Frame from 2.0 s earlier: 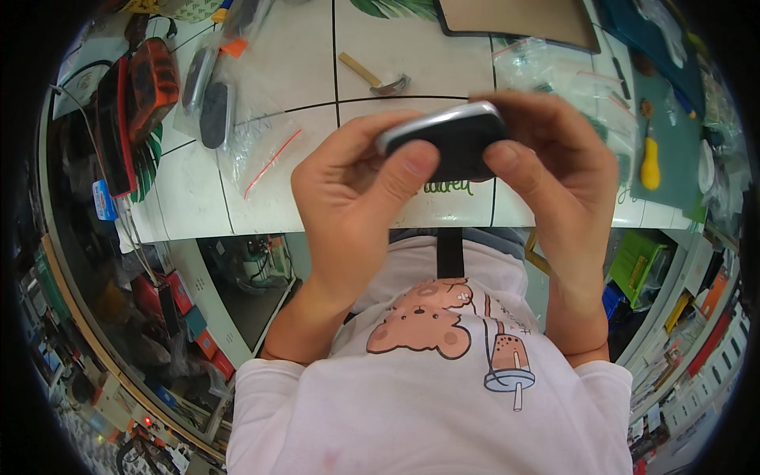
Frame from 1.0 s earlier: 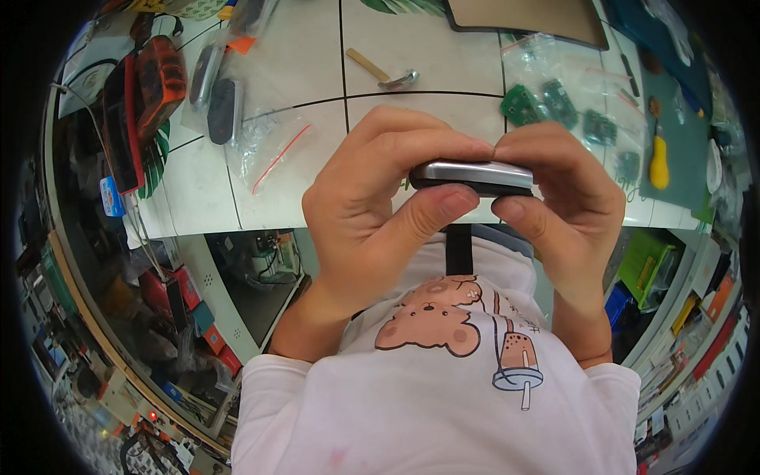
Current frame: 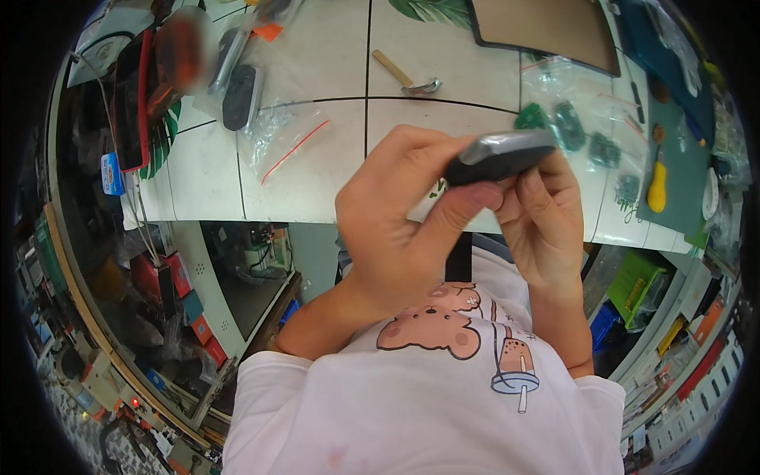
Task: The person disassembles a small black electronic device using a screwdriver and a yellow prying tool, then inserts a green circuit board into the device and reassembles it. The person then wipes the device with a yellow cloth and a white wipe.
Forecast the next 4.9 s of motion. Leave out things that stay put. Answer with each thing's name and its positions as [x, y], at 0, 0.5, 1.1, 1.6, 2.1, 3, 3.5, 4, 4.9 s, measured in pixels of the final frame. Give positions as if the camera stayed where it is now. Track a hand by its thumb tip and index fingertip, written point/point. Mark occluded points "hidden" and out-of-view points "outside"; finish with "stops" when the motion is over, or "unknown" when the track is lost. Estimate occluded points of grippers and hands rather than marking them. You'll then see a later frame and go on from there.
black and silver car key fob: [499, 157] [475, 183] [351, 169] [367, 140] [413, 150] [460, 186] [441, 137] [483, 163] [641, 84]
brass key blade with chrome head: [405, 77] [405, 77] [405, 77] [455, 116] [428, 186] [472, 176] hidden hidden hidden
left hand: [488, 193]/[474, 142] [465, 204]/[458, 155] [390, 191]/[367, 140] [393, 138]/[389, 109] [406, 156]/[427, 128] [485, 197]/[477, 170] [491, 197]/[491, 114] [481, 157]/[511, 133] [591, 64]/[589, 49]
right hand: [528, 173]/[518, 131] [488, 210]/[497, 169] [468, 158]/[467, 109] [498, 146]/[494, 110] [501, 219]/[505, 170] [489, 169]/[468, 110] [506, 128]/[468, 87] [503, 167]/[500, 127] [621, 133]/[622, 125]

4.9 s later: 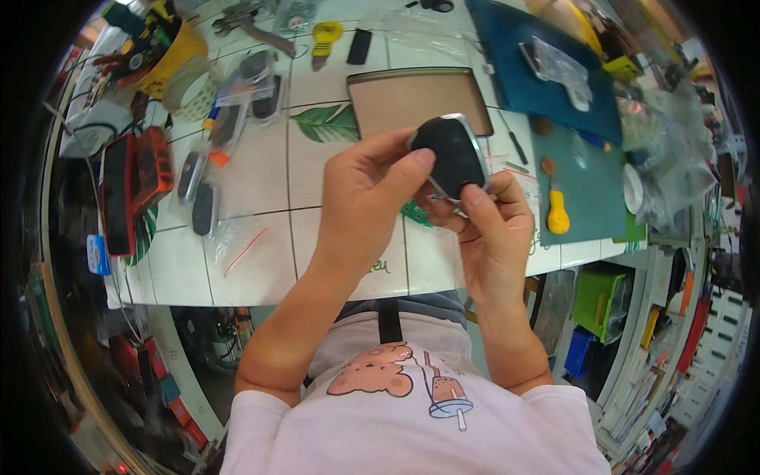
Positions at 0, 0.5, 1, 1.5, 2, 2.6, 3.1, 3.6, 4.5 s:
black and silver car key fob: [449, 157] [498, 176] [534, 86] [534, 80] [534, 80] [526, 77] [537, 84] stops
small clear zip bag: [560, 67] [560, 67] [560, 67] [553, 62] [574, 52] [573, 72] stops
large clear zip bag with label: [422, 33] [422, 33] [422, 33] [422, 33] [422, 33] [422, 33] [422, 33] [410, 32] [407, 24]
left hand: [422, 154]/[432, 136] [457, 179]/[466, 155] [450, 130]/[452, 112] [391, 159]/[403, 136] [453, 113]/[461, 97] [351, 186]/[359, 163] [321, 194]/[329, 173] [294, 198]/[299, 181] [296, 179]/[303, 166]
right hand: [467, 191]/[475, 183] [488, 210]/[495, 185] [542, 89]/[535, 81] [561, 80]/[562, 64] [595, 77]/[597, 69] [526, 73]/[529, 47] [438, 51]/[441, 15] [408, 49]/[419, 12] [400, 40]/[423, 18]

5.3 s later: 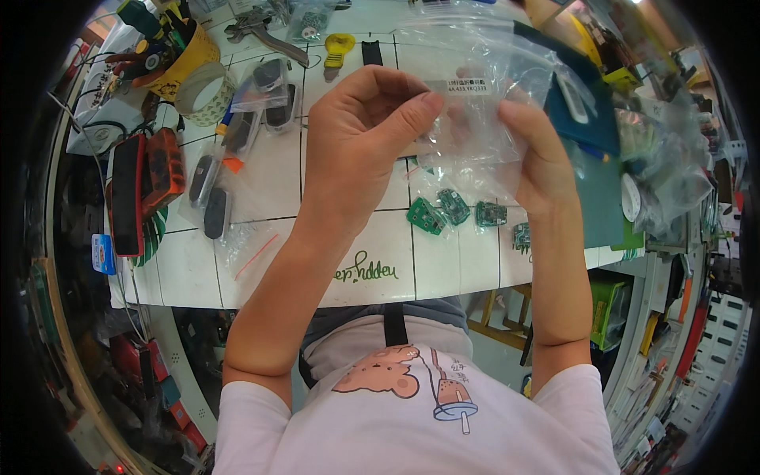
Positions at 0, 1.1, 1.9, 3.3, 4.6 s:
large clear zip bag with label: [473, 107] [472, 147] [630, 220] [611, 201] [611, 201]
tiny clear screw packet: [579, 162] [579, 162] [579, 162] [579, 162] [404, 171]
left hand: [435, 103]/[428, 93] [428, 149]/[417, 140] [475, 302]/[477, 291] [372, 273]/[374, 267] [362, 180]/[360, 177]
right hand: [505, 109]/[466, 72] [493, 149]/[481, 110] [637, 205]/[635, 195] [587, 176]/[603, 161] [421, 178]/[403, 167]

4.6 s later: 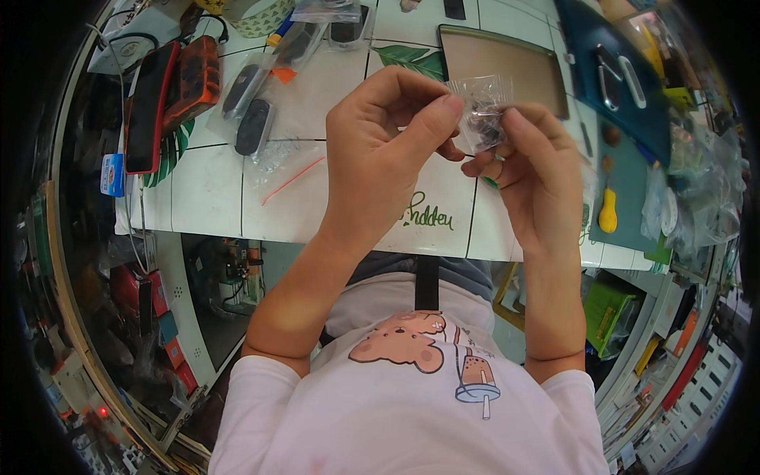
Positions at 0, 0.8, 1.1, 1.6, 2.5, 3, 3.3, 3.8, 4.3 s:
tiny clear screw packet: [482, 114] [454, 142] [455, 144] [438, 117] [453, 118] [463, 110] [485, 123] [498, 135] [499, 126]
bunch of tiny black screws: [486, 128] hidden hidden hidden hidden [409, 130] [414, 135] [431, 145] hidden
left hand: [457, 101]/[451, 100] [426, 111]/[435, 104] [439, 112]/[442, 108] [375, 69]/[389, 74] [390, 74]/[409, 68] [388, 67]/[409, 60] [397, 67]/[421, 54] [414, 74]/[442, 56] [447, 79]/[471, 66]
right hand: [519, 119]/[497, 103] [452, 121]/[447, 124] [463, 107]/[451, 106] [461, 103]/[456, 95] [424, 98]/[433, 91] [423, 95]/[430, 90] [452, 92]/[451, 90] [493, 105]/[482, 96] [531, 125]/[529, 105]

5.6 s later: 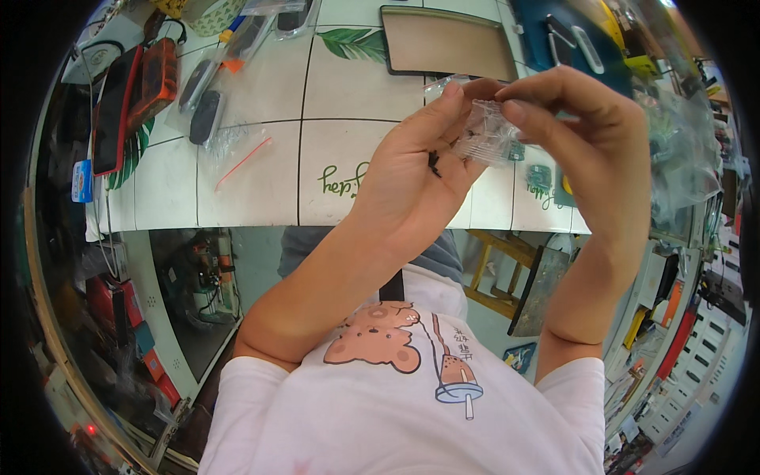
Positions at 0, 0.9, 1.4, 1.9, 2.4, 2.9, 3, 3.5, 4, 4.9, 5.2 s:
bunch of tiny black screws: [433, 163] [311, 134] [118, 352] [37, 249] hidden hidden hidden hidden hidden hidden hidden
left hand: [439, 85]/[483, 82] [263, 63]/[323, 15] [91, 353]/[77, 341] unknown
right hand: [512, 114]/[509, 96] [556, 271]/[547, 241] [492, 178]/[464, 163] [509, 100]/[472, 83] outside/[235, 1] [64, 354]/[71, 346] [50, 339]/[58, 329] [55, 340]/[72, 321] [73, 343]/[90, 322] [105, 334]/[111, 317] [103, 333]/[109, 317]

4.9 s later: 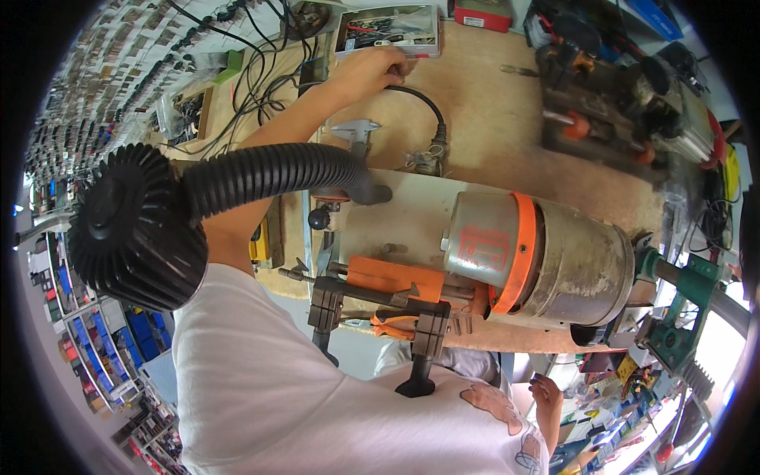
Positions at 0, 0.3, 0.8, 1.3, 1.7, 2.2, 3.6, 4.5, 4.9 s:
left hand: [397, 80]/[399, 70] [392, 79]/[392, 71] [344, 25]/[343, 16] [153, 157]/[154, 148] [555, 400]/[562, 393] [506, 413]/[516, 419] outside [619, 459]/[633, 456] [654, 431]/[667, 425]
right hand: [535, 387]/[537, 378] [536, 386]/[538, 376] [536, 393]/[539, 385] [541, 416]/[544, 408] [527, 443]/[529, 438] [513, 424]/[515, 430] outside outside outside

